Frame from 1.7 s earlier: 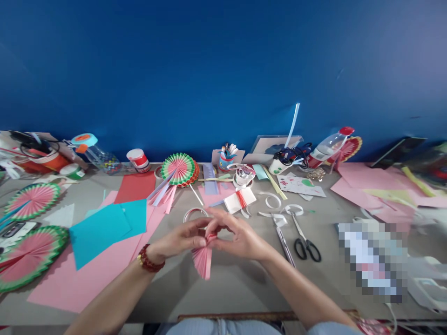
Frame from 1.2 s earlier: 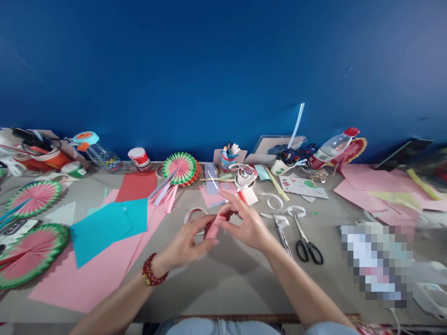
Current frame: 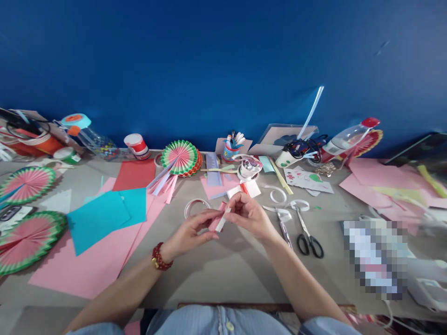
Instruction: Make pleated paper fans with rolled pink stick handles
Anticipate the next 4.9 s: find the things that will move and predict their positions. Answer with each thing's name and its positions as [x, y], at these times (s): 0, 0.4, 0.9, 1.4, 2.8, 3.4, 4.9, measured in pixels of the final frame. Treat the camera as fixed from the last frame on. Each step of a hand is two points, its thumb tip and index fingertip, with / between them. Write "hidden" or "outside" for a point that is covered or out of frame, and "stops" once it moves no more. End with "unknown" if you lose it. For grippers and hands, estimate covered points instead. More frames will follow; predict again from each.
left hand: [217, 236]/[223, 213] [217, 237]/[220, 209] [218, 237]/[220, 209] [217, 236]/[220, 209] [213, 225]/[216, 210] [214, 227]/[216, 210] [207, 218]/[221, 214]
right hand: [225, 214]/[231, 209] [221, 214]/[228, 210] [220, 214]/[227, 211] [218, 216]/[226, 210] [215, 218]/[217, 214] [216, 218]/[221, 206] [224, 207]/[222, 213]

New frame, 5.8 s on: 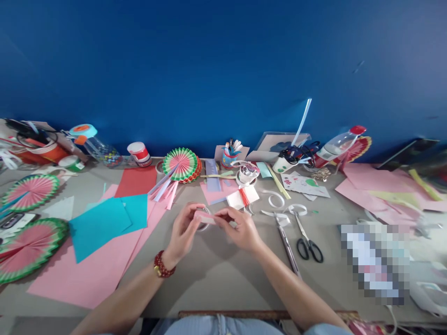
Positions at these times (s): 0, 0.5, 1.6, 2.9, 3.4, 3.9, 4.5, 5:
small pleated pink fan with multicolored edge: [206, 218] [206, 218] [212, 234] [222, 235] [209, 228] [210, 229] [181, 227] [180, 224]
left hand: [200, 216]/[204, 207] [201, 219]/[201, 202] [202, 230]/[208, 226] [220, 235]/[226, 225] [197, 210]/[213, 206] [208, 221]/[211, 209] [181, 223]/[184, 211] [184, 224]/[187, 207]
right hand: [217, 218]/[215, 218] [212, 224]/[215, 230] [228, 232]/[221, 227] [227, 228]/[224, 227] [225, 234]/[221, 213] [222, 232]/[219, 221] [222, 232]/[218, 229] [222, 233]/[218, 230]

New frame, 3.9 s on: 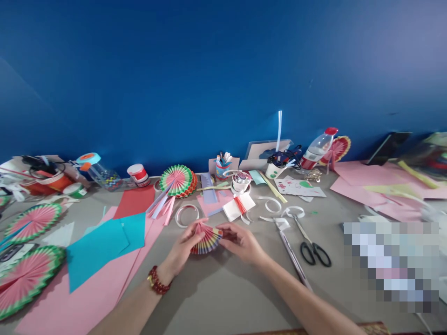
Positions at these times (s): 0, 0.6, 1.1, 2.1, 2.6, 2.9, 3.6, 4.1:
small pleated pink fan with multicolored edge: [206, 238] [179, 240] [178, 237] [168, 236] stops
small pink paper sheet: [214, 202] [214, 202] [214, 202] [209, 189] [216, 198] [231, 277] [224, 270] [218, 268]
left hand: [204, 231]/[207, 219] [178, 237]/[182, 225] [182, 238]/[184, 220] [202, 185]/[207, 184] [194, 220]/[202, 218] [200, 285]/[211, 288] [199, 279]/[203, 283] [196, 261]/[198, 261]
right hand: [219, 241]/[216, 230] [220, 242]/[217, 241] [220, 243]/[217, 242] [222, 245]/[217, 243] [227, 233]/[223, 216] [243, 212]/[238, 208] [240, 314]/[234, 284] [243, 264]/[237, 261]

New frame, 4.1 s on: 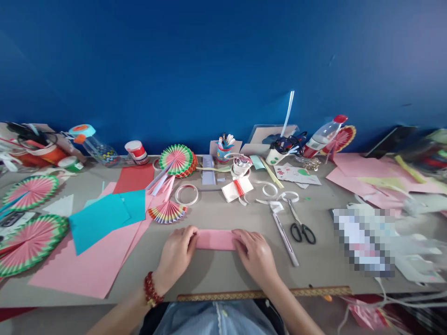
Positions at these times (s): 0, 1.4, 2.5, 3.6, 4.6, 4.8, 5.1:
small pink paper sheet: [215, 240] [221, 238] [219, 239] [220, 238] [224, 237] [218, 233] [217, 233]
left hand: [195, 234]/[197, 233] [219, 279]/[223, 246] [199, 251]/[205, 251] [227, 285]/[228, 247] [210, 257]/[213, 231] [201, 244]/[211, 241] [198, 249]/[210, 243]
right hand: [238, 238]/[233, 235] [237, 238]/[231, 230] [243, 250]/[236, 248] [240, 239]/[234, 228] [243, 239]/[237, 229] [246, 242]/[238, 241] [244, 243]/[234, 243]

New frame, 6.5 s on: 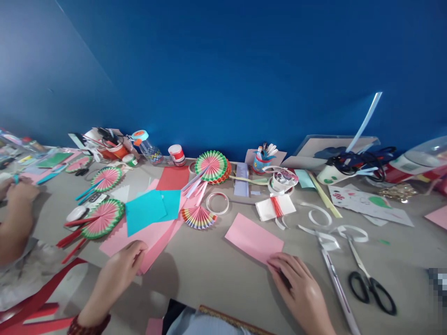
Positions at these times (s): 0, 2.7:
large pink paper sheet: [133, 238] [280, 247]
left hand: [144, 250]/[145, 255] [144, 212]/[138, 201]
right hand: [275, 268]/[269, 264] [365, 294]/[320, 257]

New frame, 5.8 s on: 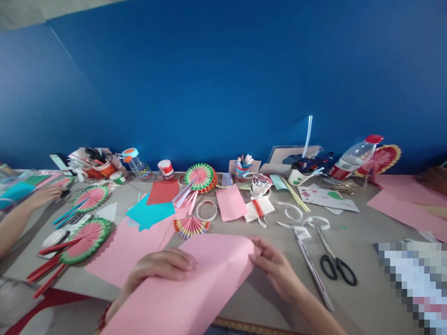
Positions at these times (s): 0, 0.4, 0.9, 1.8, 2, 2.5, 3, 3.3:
large pink paper sheet: [189, 288] [221, 274] [250, 287] [252, 271] stops
right hand: [251, 254]/[247, 243] [268, 247]/[267, 214] [281, 256]/[275, 250] [291, 263]/[283, 256] [289, 263]/[281, 256] [290, 264]/[281, 260] stops

